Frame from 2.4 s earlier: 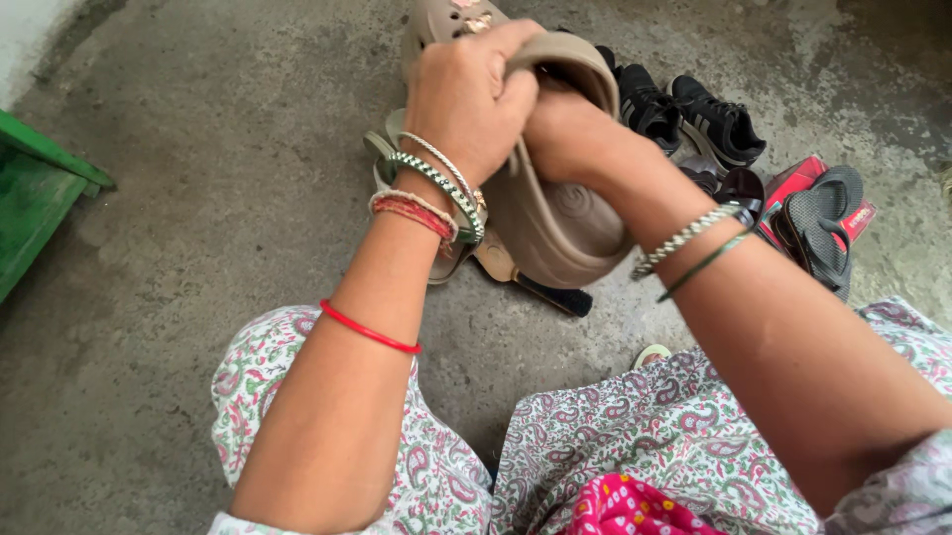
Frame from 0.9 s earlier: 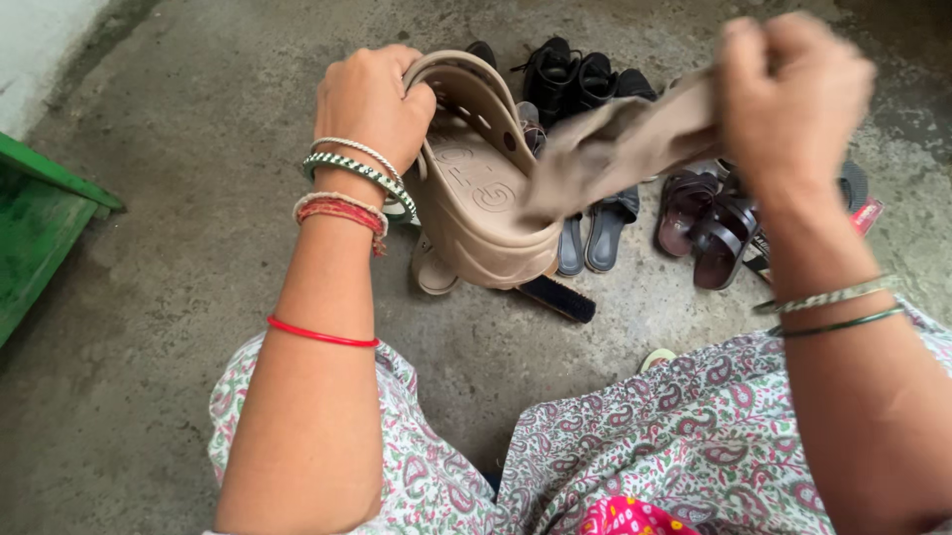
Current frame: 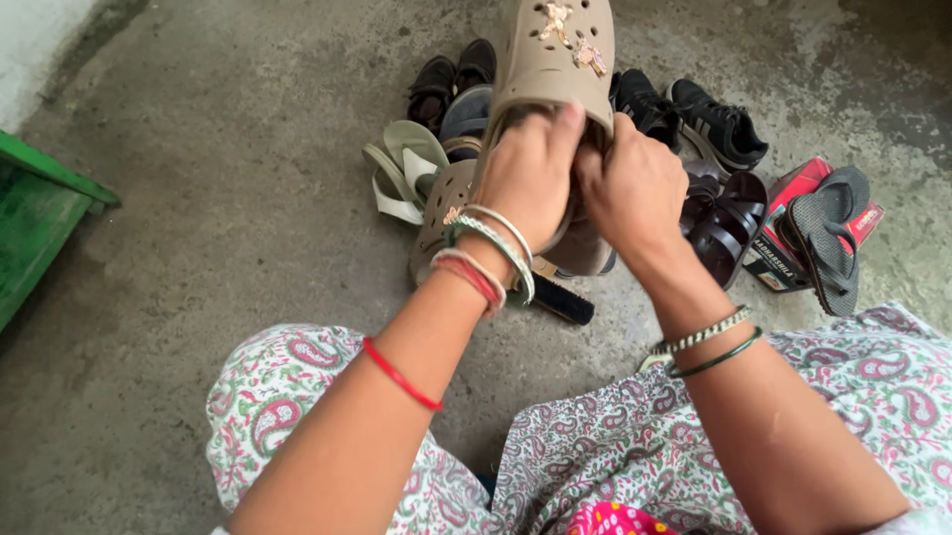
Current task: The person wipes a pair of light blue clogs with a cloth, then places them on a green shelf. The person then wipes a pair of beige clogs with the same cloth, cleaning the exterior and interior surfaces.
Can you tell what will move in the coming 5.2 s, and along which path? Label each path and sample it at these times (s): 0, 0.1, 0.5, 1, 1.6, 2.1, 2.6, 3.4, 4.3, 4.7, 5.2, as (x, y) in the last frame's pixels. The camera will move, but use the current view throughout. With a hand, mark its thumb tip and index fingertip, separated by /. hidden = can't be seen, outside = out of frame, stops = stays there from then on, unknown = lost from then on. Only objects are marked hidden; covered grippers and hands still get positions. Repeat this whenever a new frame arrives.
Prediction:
beige clog with charms: (547, 104) (542, 90) (533, 59) (580, 96) (542, 127) (556, 114) (570, 163) (576, 157) (560, 199) (529, 101) (532, 133)
beige-grey wiping cloth: (585, 245) (571, 244) (541, 243) (557, 128) (693, 47) (704, 82) (612, 106) (636, 117) (590, 124) (722, 68) (658, 91)
left hand: (576, 98)/(563, 137) (540, 67)/(569, 90) (493, 68)/(516, 44) (484, 93)/(547, 97) (611, 178)/(600, 186) (608, 198)/(583, 209) (617, 251)/(601, 248) (615, 209)/(619, 191) (631, 258)/(624, 256) (603, 173)/(608, 154) (630, 210)/(625, 191)
right hand: (589, 148)/(611, 146) (571, 152)/(599, 150) (547, 209)/(559, 169) (590, 177)/(596, 82) (720, 78)/outside (733, 106)/(706, 46) (651, 153)/(628, 93) (635, 168)/(636, 100) (616, 171)/(629, 103) (721, 99)/(717, 31) (668, 102)/(659, 57)

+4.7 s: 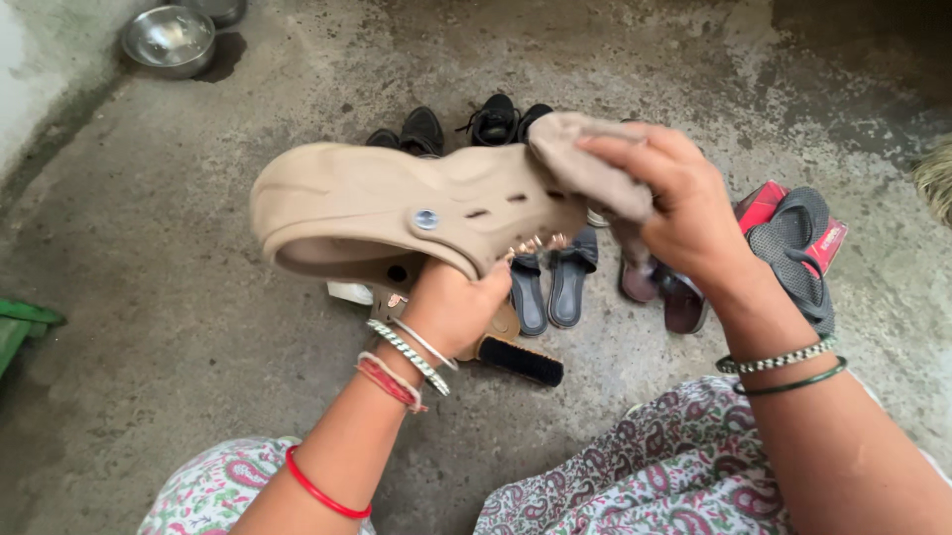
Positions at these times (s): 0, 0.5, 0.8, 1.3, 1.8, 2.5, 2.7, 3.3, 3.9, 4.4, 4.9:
beige clog with charms: (428, 211) (438, 237) (427, 252) (443, 251) (450, 245) (507, 248) (508, 243) (441, 183) (509, 188) (436, 161) (428, 128)
beige-grey wiping cloth: (592, 171) (537, 197) (523, 197) (565, 179) (596, 150) (638, 148) (614, 163) (588, 189) (612, 121) (521, 218) (527, 167)
left hand: (509, 270)/(515, 248) (542, 302)/(540, 279) (532, 294)/(533, 285) (542, 303)/(542, 290) (537, 297)/(542, 265) (475, 241)/(514, 215) (466, 230)/(512, 209) (362, 172)/(433, 135) (527, 215)/(543, 176) (416, 160)/(443, 124) (416, 153)/(429, 108)
right hand: (600, 196)/(577, 142) (549, 205)/(531, 168) (555, 223)/(540, 168) (563, 187)/(554, 163) (605, 143)/(602, 126) (645, 153)/(627, 128) (623, 182)/(613, 122) (616, 225)/(581, 187) (612, 117)/(601, 79) (508, 234)/(519, 184) (515, 200)/(511, 170)

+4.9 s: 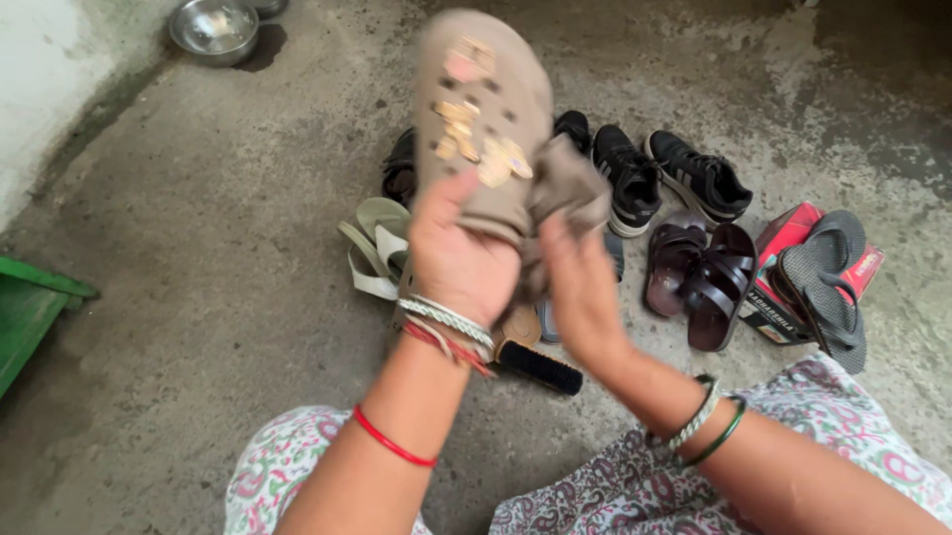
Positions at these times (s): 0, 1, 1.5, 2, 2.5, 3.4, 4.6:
beige clog with charms: (476, 152) (419, 154) (543, 184) (488, 263) (459, 287) (519, 253) (447, 264)
beige-grey wiping cloth: (565, 193) (504, 282) (640, 183) (541, 220) (514, 237) (443, 294) (609, 247)
left hand: (464, 175)/(477, 132) (368, 169)/(403, 124) (490, 198)/(528, 169) (441, 199)/(527, 197) (400, 215)/(507, 204) (375, 223)/(500, 226) (521, 305)/(504, 311)
right hand: (553, 225)/(548, 195) (494, 304)/(511, 228) (627, 190)/(648, 136) (521, 304)/(525, 234) (463, 254)/(469, 227) (446, 322)/(445, 260) (598, 180)/(588, 211)

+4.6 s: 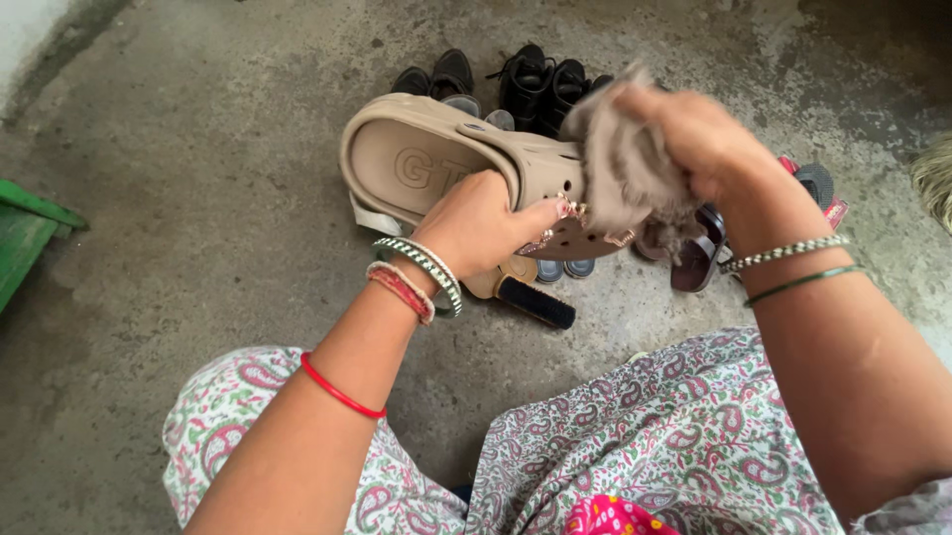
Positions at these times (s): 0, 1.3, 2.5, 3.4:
beige clog with charms: (483, 171) (506, 167) (570, 216) (625, 145)
beige clog with charms: (434, 225) (434, 225) (433, 253) (533, 145)
beige-grey wiping cloth: (632, 163) (612, 236) (615, 277) (639, 239)
left hand: (560, 208)/(535, 221) (491, 153)/(511, 148) (463, 300)/(433, 290) (579, 187)/(565, 182)
right hand: (627, 93)/(613, 127) (594, 203)/(609, 173) (610, 230)/(628, 206) (650, 188)/(668, 161)

